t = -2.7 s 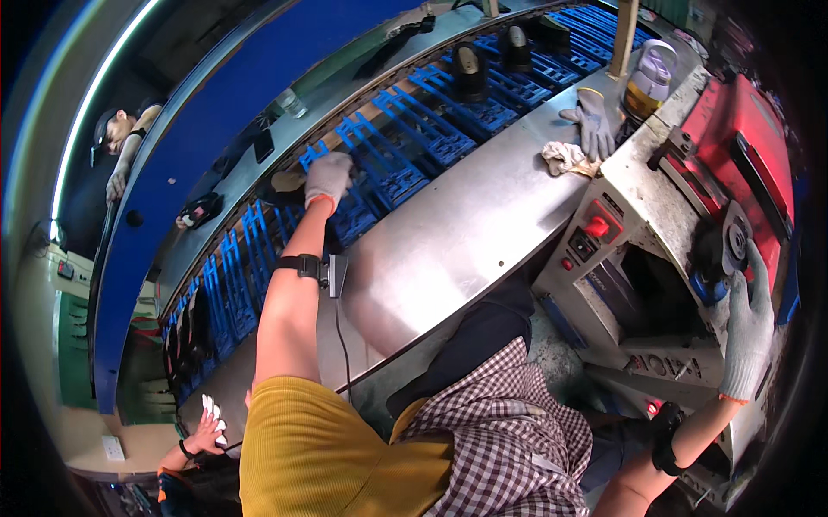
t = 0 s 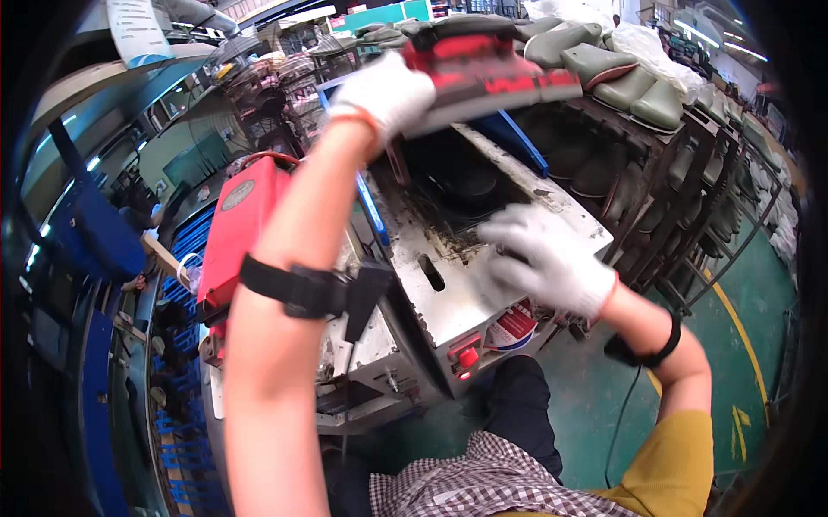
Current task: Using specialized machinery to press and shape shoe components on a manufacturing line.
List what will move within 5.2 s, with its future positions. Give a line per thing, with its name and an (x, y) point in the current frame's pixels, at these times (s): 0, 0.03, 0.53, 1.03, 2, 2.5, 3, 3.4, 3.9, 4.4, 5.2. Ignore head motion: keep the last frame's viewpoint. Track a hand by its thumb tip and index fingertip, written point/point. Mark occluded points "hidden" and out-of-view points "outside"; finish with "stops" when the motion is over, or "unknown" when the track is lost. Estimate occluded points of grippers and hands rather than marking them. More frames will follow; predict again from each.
red press lid with black handle: (485, 78) (483, 92) (453, 161) (424, 170) stops
left hand: (405, 76)/(398, 60) (415, 93)/(400, 76) (452, 230)/(428, 186) (463, 228)/(439, 195) (294, 293)/(286, 297) (287, 282)/(288, 293) (280, 271)/(289, 288) (279, 270)/(288, 288) (281, 267)/(290, 286) (280, 268)/(288, 292) (277, 266)/(284, 296)
right hand: (498, 262)/(485, 226) (504, 284)/(490, 251) (527, 303)/(513, 292) (603, 202)/(601, 179) (302, 357)/(280, 317) stops

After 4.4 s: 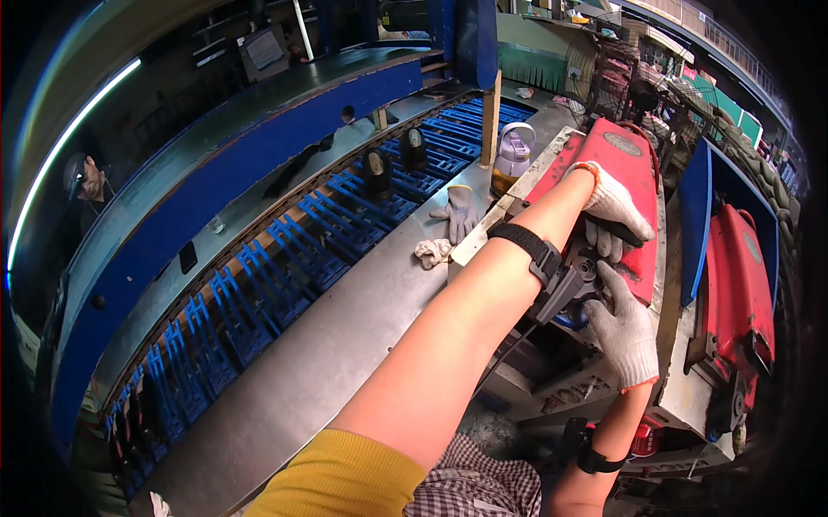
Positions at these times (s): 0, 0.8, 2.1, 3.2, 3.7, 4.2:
red press lid with black handle: (618, 187) (618, 187) (584, 175) (665, 131) (635, 104) (635, 104)
black shoe on a last: hidden hidden hidden (606, 208) (601, 198) (478, 200)
left hand: (649, 241)/(621, 256) (649, 238)/(619, 255) (638, 238)/(618, 243) (657, 97)/(656, 62) (567, 180)/(569, 141) (433, 192)/(468, 176)
right hand: (592, 305)/(604, 264) (592, 306)/(602, 266) (628, 295)/(614, 276) (616, 232)/(622, 216) (622, 190)/(627, 177) (548, 250)/(550, 184)

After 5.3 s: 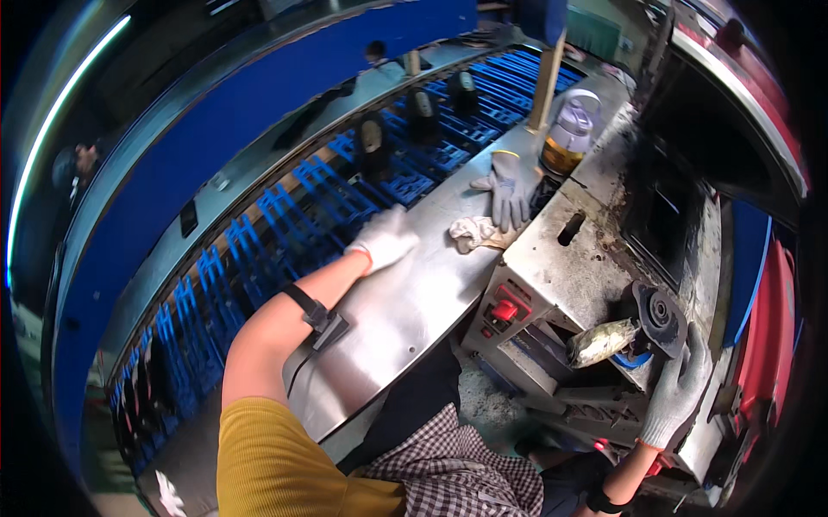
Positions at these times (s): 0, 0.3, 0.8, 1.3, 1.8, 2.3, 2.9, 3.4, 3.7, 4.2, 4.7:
red press lid with black handle: (731, 110) (731, 110) (731, 110) (731, 110) (731, 110) (731, 110) (731, 110) (731, 110) (731, 110) (731, 110) (748, 134)
black shoe on a last: hidden hidden hidden hidden hidden (215, 277) (209, 276) (232, 282) (363, 254) (693, 236) (688, 198)
left hand: (409, 231)/(390, 201) (411, 237)/(399, 212) (399, 230)/(389, 215) (392, 221)/(385, 218) (388, 209)/(381, 215) (399, 214)/(395, 220) (226, 241)/(204, 265) (211, 271)/(229, 263) (302, 244)/(354, 227) (672, 147)/(649, 101) unknown
right hand: (680, 353)/(694, 329) (671, 345)/(682, 322) (665, 342)/(680, 322) (667, 341)/(680, 323) (661, 342)/(676, 324) (671, 338)/(683, 319) (685, 337)/(700, 319) (683, 344)/(705, 320) (584, 347)/(609, 266) (716, 195)/(690, 186) (650, 192)/(667, 182)

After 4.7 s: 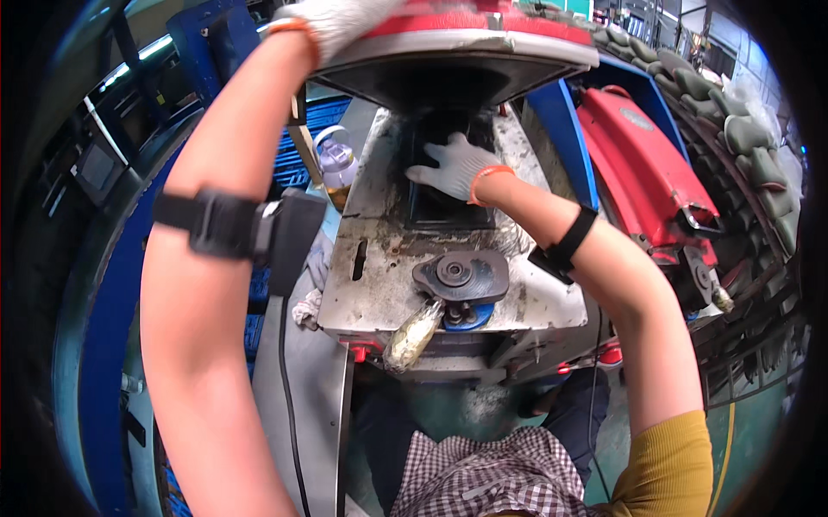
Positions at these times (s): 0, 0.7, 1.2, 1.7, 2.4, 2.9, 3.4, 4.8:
red press lid with black handle: (446, 52) (453, 156) (457, 161) (444, 167) stops
red press lid with black handle: (643, 174) (643, 174) (643, 174) (643, 174) (654, 174) (702, 102) (646, 82) (646, 82)
cam latch with tape-wrapped lever: (449, 291) (449, 291) (455, 288) (481, 282) stops
black shoe on a last: hidden hidden hidden hidden hidden (650, 178) (674, 201) (206, 296)
left hand: outside (510, 193)/(481, 210) (503, 218)/(465, 228) (492, 177)/(471, 184) (654, 260)/(664, 226) (707, 118)/(703, 79) (623, 161)/(621, 148) (208, 282)/(203, 293)
right hand: (410, 173)/(431, 147) (433, 369)/(388, 361) (497, 307)/(434, 317) (707, 277)/(704, 253) (691, 328)/(697, 299) (635, 208)/(647, 166) (687, 173)/(672, 189) (495, 303)/(474, 271)

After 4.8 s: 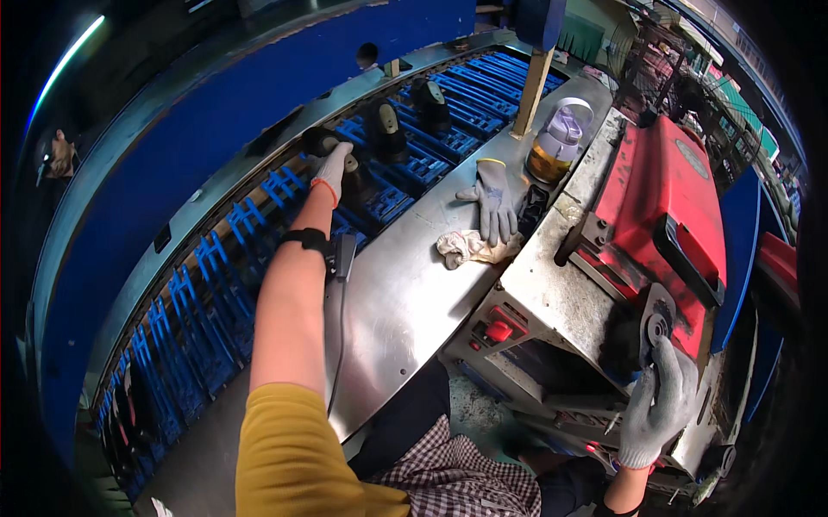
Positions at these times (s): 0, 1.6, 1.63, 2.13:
black shoe on a last: (334, 155) (483, 278) stops
left hand: (348, 144)/(330, 150) (518, 438)/(579, 410) (522, 445)/(582, 414) (474, 397)/(571, 405)
right hand: (650, 374)/(664, 340) (574, 450)/(602, 441) (574, 447)/(602, 440) (587, 446)/(597, 439)

